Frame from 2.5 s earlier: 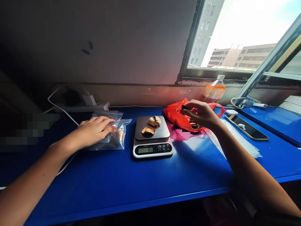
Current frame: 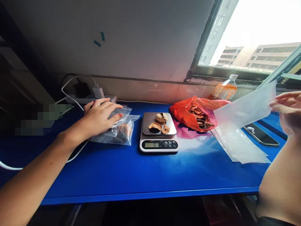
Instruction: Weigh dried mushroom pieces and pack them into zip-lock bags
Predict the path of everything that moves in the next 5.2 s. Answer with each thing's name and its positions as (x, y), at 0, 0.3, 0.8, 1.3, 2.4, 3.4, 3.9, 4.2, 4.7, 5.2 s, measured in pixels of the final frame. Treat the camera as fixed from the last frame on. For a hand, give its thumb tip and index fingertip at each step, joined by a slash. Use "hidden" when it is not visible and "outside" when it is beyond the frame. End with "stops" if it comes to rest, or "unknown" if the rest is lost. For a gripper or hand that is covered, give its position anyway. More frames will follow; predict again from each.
clear zip-lock bag: (245, 110) (198, 92) (130, 125) (130, 119) (125, 147) (122, 146) (133, 135) (122, 126) (121, 127) (122, 132)
left hand: (122, 114)/(122, 110) (126, 112)/(130, 111) (126, 121)/(130, 112) (143, 140)/(148, 136) (143, 137)/(145, 139) (140, 137)/(142, 142) (144, 148)/(148, 121) (142, 139)/(134, 108) (142, 140)/(137, 111) (146, 133)/(127, 102)
right hand: (264, 106)/(273, 100) (229, 96)/(240, 80) (144, 123)/(141, 112) (158, 127)/(151, 118) (148, 139)/(147, 128) (144, 148)/(140, 131) (146, 139)/(149, 121) (148, 131)/(150, 117) (150, 119)/(152, 122) (127, 104)/(130, 109)

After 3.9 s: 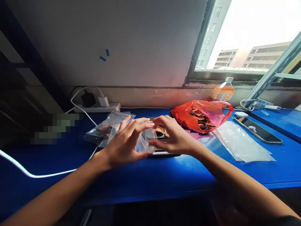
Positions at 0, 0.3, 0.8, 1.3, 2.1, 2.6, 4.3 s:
round pale dried mushroom piece: hidden hidden hidden hidden (143, 135) (140, 147) (136, 138)
curved dark-backed dried mushroom piece: (160, 132) hidden hidden hidden (141, 147) (128, 174) (129, 164)
small dried mushroom piece: hidden hidden hidden hidden (136, 136) (134, 150) (129, 143)
clear zip-lock bag: (139, 138) (129, 130) (128, 131) (129, 136) (133, 148) (130, 155) (125, 144)
left hand: (149, 150)/(152, 124) (147, 142)/(139, 113) (147, 143)/(142, 116) (151, 136)/(133, 109) (133, 116)/(132, 111) (131, 118)/(131, 110) (124, 111)/(122, 111)
right hand: (151, 141)/(153, 125) (152, 135)/(153, 121) (153, 123)/(155, 125) (133, 110)/(136, 115) (157, 128)/(157, 127) (157, 134)/(154, 123) (157, 126)/(156, 115)

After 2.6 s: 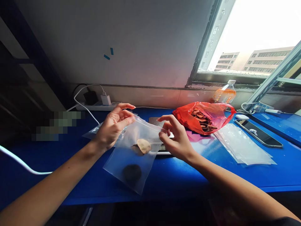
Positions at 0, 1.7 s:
round pale dried mushroom piece: (143, 146) (140, 137)
curved dark-backed dried mushroom piece: (132, 173) (132, 163)
small dried mushroom piece: (137, 149) (133, 142)
clear zip-lock bag: (134, 154) (129, 143)
left hand: (135, 117)/(135, 109) (128, 110)/(126, 111)
right hand: (161, 134)/(158, 123) (160, 126)/(160, 115)

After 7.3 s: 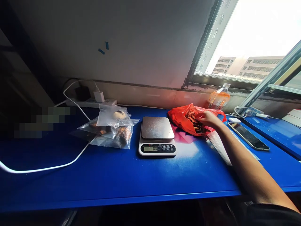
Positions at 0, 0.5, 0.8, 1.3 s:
dark flat dried mushroom piece: hidden (201, 112) (190, 117) (162, 119)
right hand: (197, 118)/(197, 121) (201, 109)/(200, 113) (192, 112)/(192, 116) (161, 117)/(163, 121)

